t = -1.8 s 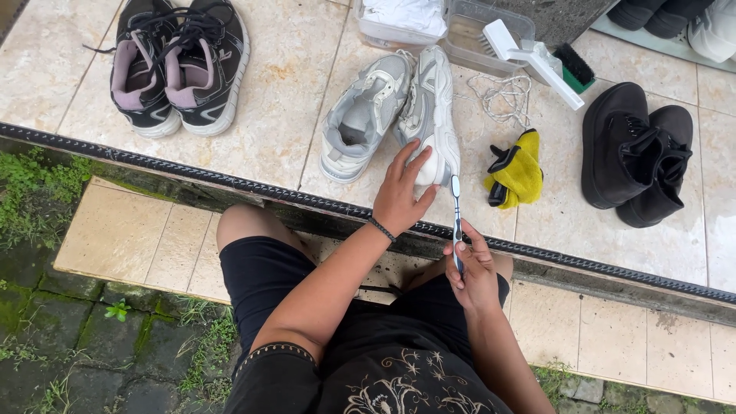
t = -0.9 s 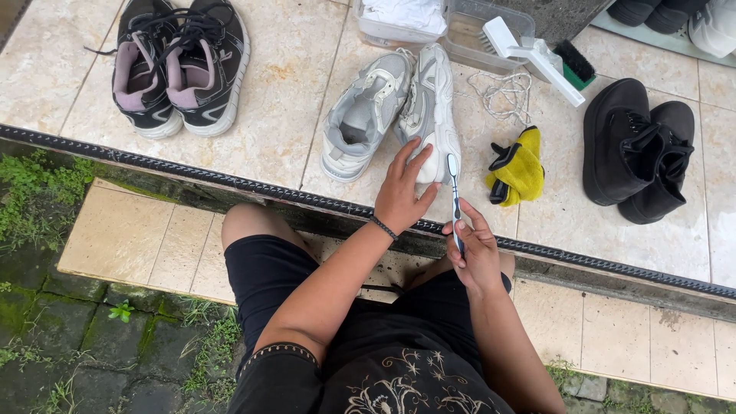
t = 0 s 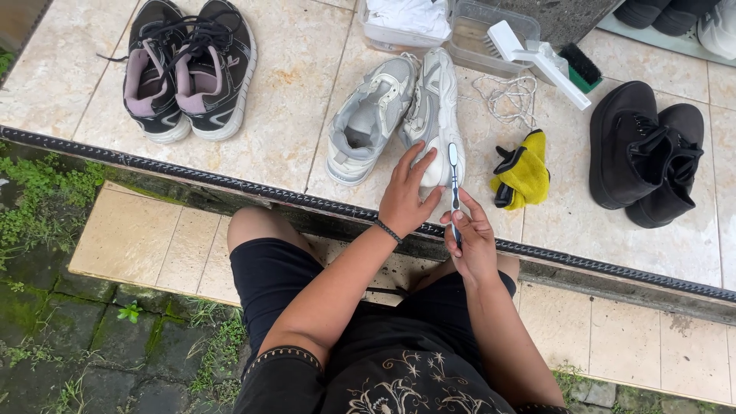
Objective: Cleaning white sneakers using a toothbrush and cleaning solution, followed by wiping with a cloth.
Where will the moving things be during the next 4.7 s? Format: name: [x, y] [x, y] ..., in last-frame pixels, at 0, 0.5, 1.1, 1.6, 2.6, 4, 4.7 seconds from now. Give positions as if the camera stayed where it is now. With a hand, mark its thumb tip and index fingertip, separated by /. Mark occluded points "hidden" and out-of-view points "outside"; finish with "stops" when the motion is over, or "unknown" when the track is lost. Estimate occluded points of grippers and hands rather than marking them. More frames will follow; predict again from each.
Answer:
blue and white toothbrush: [455, 193] [462, 204] [468, 218] [468, 212] [468, 208] [463, 207] [460, 203]
right hand: [458, 213]/[457, 192] [466, 224]/[465, 204] [472, 240]/[472, 218] [471, 234]/[471, 212] [471, 228]/[472, 207] [466, 227]/[465, 205] [464, 222]/[463, 201]

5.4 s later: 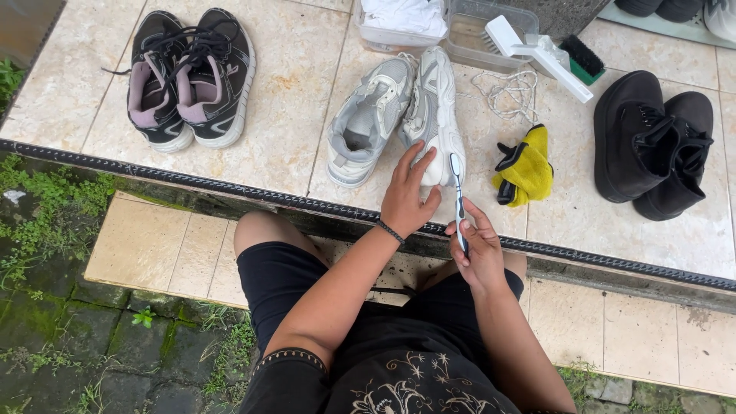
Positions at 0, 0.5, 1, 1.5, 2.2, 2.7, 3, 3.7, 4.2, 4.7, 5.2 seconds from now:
blue and white toothbrush: [459, 202] [461, 220] [462, 217] [460, 186] [457, 169] [465, 200] [456, 172] [454, 169] [458, 185] [463, 187] [472, 176]
right hand: [466, 222]/[463, 201] [466, 242]/[464, 220] [466, 237]/[464, 215] [465, 208]/[464, 185] [460, 189]/[465, 164] [469, 219]/[474, 193] [458, 189]/[464, 163] [454, 185]/[460, 159] [460, 200]/[466, 174] [463, 199]/[469, 176] [477, 186]/[475, 167]

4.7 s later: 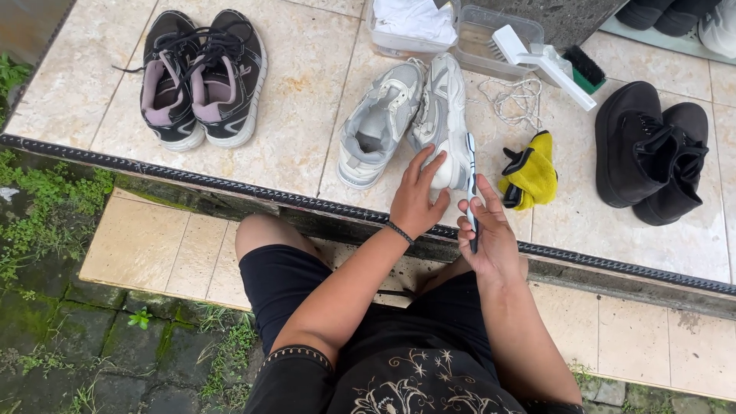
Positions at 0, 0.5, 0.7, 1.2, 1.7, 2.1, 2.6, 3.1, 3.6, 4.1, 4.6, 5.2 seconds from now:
blue and white toothbrush: [473, 189] [481, 178] [553, 170] [559, 151] [622, 124] [700, 115] [474, 125] [475, 132] [455, 145] [481, 153] [493, 161] [494, 152]
yellow and grey cloth: [530, 173] [530, 173] [530, 173] [528, 173] [537, 158] [609, 133] [474, 162] [478, 161] [482, 161] [476, 166] stops
white and grey sneaker: [443, 121] [444, 122] [445, 124] [445, 122] [444, 122] [446, 122] [441, 113] [441, 106] [442, 106] [444, 110] stops
left hand: [444, 188]/[446, 151] [445, 191]/[445, 157] [445, 191]/[446, 158] [446, 191]/[447, 156] [447, 192]/[446, 159] [446, 192]/[446, 158] [447, 192]/[441, 160] [446, 192]/[438, 163] [443, 191]/[436, 168] [446, 192]/[438, 168] [447, 193]/[438, 161] [446, 195]/[440, 161]
right hand: [473, 200]/[479, 178] [487, 188]/[484, 169] [525, 179]/[524, 172] [541, 168]/[544, 170] [585, 154]/[590, 159] [691, 95]/[691, 99] [466, 145]/[464, 130] [463, 153]/[459, 138] [446, 169]/[443, 141] [455, 172]/[480, 137] [459, 179]/[477, 148] [455, 172]/[473, 141]

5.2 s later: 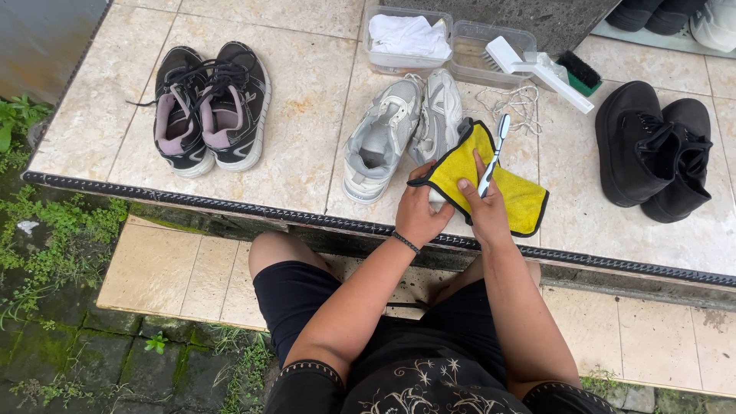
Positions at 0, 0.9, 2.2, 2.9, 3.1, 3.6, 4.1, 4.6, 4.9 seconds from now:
blue and white toothbrush: [493, 159] [499, 159] [483, 181] [478, 182] [480, 177] [469, 178] [471, 177] [468, 182] [475, 173]
right hand: [456, 180]/[472, 149] [479, 170]/[475, 150] [465, 207]/[462, 177] [462, 204]/[461, 179] [460, 201]/[462, 178] [456, 198]/[462, 175] [462, 203]/[462, 177] [464, 204]/[463, 179] [463, 197]/[463, 175]

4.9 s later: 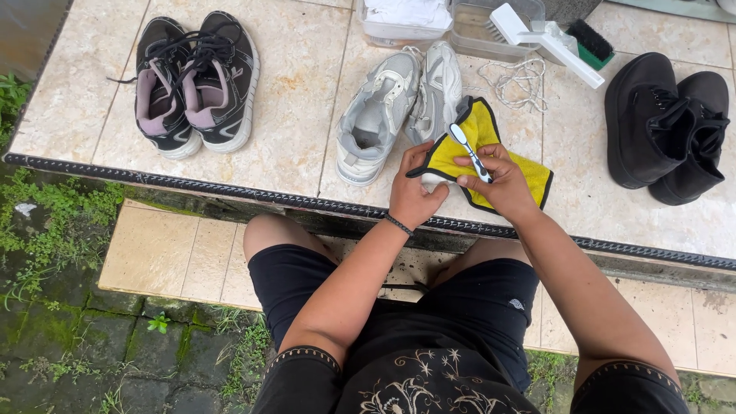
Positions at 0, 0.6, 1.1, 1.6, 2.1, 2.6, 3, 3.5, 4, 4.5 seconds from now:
blue and white toothbrush: [473, 155] [467, 136] [466, 123] [467, 117] [478, 86] [451, 60] [452, 21] [430, 25] [453, 1] [449, 15]
yellow and grey cloth: [482, 155] [480, 154] [476, 160] [476, 158] [474, 149] [459, 130] [455, 107] [449, 95] [450, 86] [447, 83]
white and grey sneaker: [436, 101] [438, 103] [438, 105] [439, 110] [439, 114] [443, 134] [443, 128] stops
right hand: [460, 180]/[461, 158] [458, 164]/[461, 144] [454, 158]/[456, 135] [448, 141]/[460, 134] [450, 114]/[473, 105] [436, 84]/[445, 70] [430, 58]/[447, 39] [430, 44]/[430, 35] [449, 22]/[455, 12] [456, 35]/[457, 23]

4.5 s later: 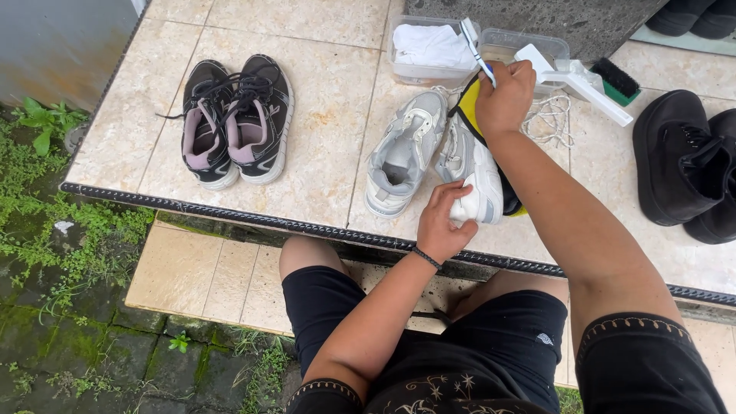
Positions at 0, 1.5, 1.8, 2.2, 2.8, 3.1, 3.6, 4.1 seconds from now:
blue and white toothbrush: [480, 55] [465, 70] [464, 73] [470, 82] [522, 145] [516, 152] [522, 115] [514, 129]
yellow and grey cloth: [476, 117] [475, 128] [480, 131] [484, 133] [505, 133] [502, 134] [497, 133] [494, 135]
right hand: [486, 73]/[487, 62] [465, 82]/[470, 77] [461, 89]/[462, 88] [471, 95]/[474, 79] [507, 153]/[497, 143] [497, 154]/[502, 144] [499, 137]/[505, 140] [482, 159]/[496, 146]

